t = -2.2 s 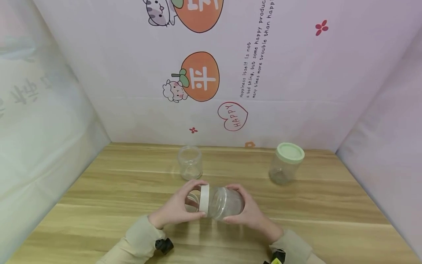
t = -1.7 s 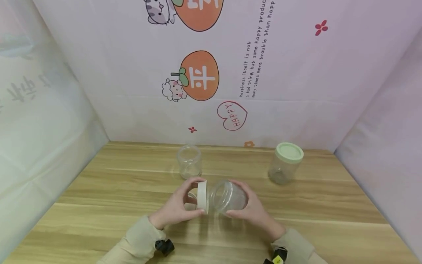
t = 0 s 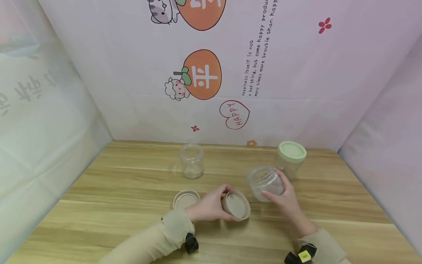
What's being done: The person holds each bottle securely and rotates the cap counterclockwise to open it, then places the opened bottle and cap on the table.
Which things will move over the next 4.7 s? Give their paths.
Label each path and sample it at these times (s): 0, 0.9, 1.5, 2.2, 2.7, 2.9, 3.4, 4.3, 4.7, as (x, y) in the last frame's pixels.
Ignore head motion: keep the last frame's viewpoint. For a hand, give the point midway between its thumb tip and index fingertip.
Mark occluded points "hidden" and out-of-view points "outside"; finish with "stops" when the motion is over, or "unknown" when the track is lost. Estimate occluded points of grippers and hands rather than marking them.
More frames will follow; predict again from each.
short clear plastic jar: (265, 184) (262, 184) (263, 184) (259, 181) (254, 172) (248, 171) (238, 166) (232, 164) (231, 164)
left hand: (240, 206) (241, 205) (240, 208) (236, 195) (222, 197) (215, 196) (208, 196) (212, 196) (215, 195)
right hand: (270, 180) (268, 181) (268, 180) (264, 176) (258, 167) (251, 167) (241, 163) (235, 161) (235, 161)

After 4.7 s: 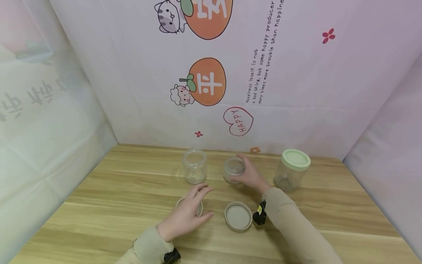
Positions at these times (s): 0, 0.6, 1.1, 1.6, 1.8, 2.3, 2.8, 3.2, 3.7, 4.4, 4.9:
tall clear plastic jar: (290, 174) (290, 174) (290, 174) (290, 174) (290, 174) (290, 174) (289, 177) (284, 180) (279, 189) (268, 205) (267, 209)
light green jar lid: (296, 159) (296, 159) (296, 159) (296, 159) (296, 159) (296, 158) (294, 160) (286, 164) (272, 180) (258, 197) (255, 205)
left hand: (218, 201) (222, 202) (231, 204) (240, 201) (243, 198) (249, 190) (253, 185) (253, 180) (258, 185) (270, 209) (265, 213)
right hand: (238, 166) (254, 166) (292, 166) (309, 163) (304, 166) (294, 167) (293, 169) (286, 173) (282, 190) (270, 205) (268, 210)

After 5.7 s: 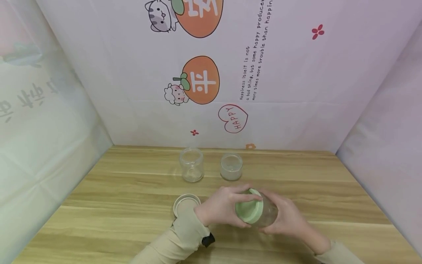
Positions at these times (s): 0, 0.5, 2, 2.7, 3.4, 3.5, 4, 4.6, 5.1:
left hand: (260, 214) (258, 214) (257, 215) (254, 216) (256, 209) (256, 208) (257, 204) (256, 223) (253, 219)

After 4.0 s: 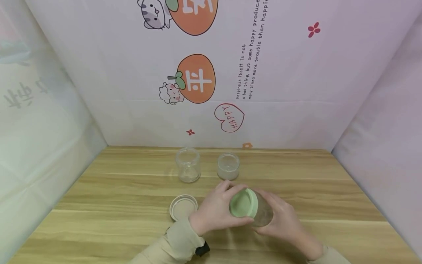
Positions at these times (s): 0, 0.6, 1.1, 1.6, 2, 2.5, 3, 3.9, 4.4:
left hand: (254, 204) (253, 224) (250, 220) (253, 214) (255, 206) (254, 214) (247, 219) (249, 217) (251, 214)

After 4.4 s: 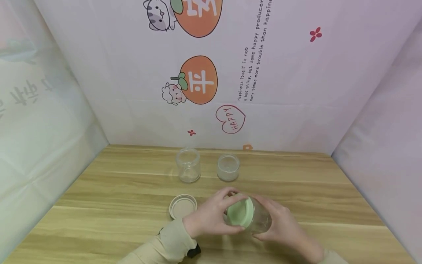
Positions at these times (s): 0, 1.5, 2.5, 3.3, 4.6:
left hand: (250, 214) (249, 220) (246, 222) (249, 217) (247, 224)

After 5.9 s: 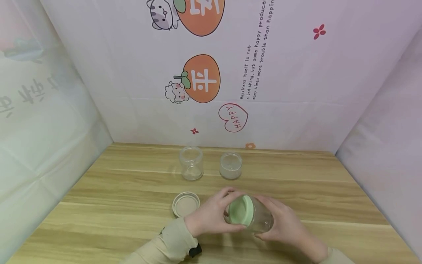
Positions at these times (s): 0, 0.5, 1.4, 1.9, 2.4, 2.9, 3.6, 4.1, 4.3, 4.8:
tall clear plastic jar: (258, 216) (257, 216) (256, 218) (260, 217) (262, 215) (267, 189) (273, 162) (273, 161) (273, 162) (277, 162)
light green jar lid: (241, 211) (240, 212) (239, 214) (240, 214) (237, 210) (230, 207) (227, 209) (230, 210) (231, 210) (243, 211)
left hand: (250, 212) (249, 220) (250, 220) (251, 216) (248, 211) (240, 207) (237, 210) (239, 211) (240, 212) (250, 211)

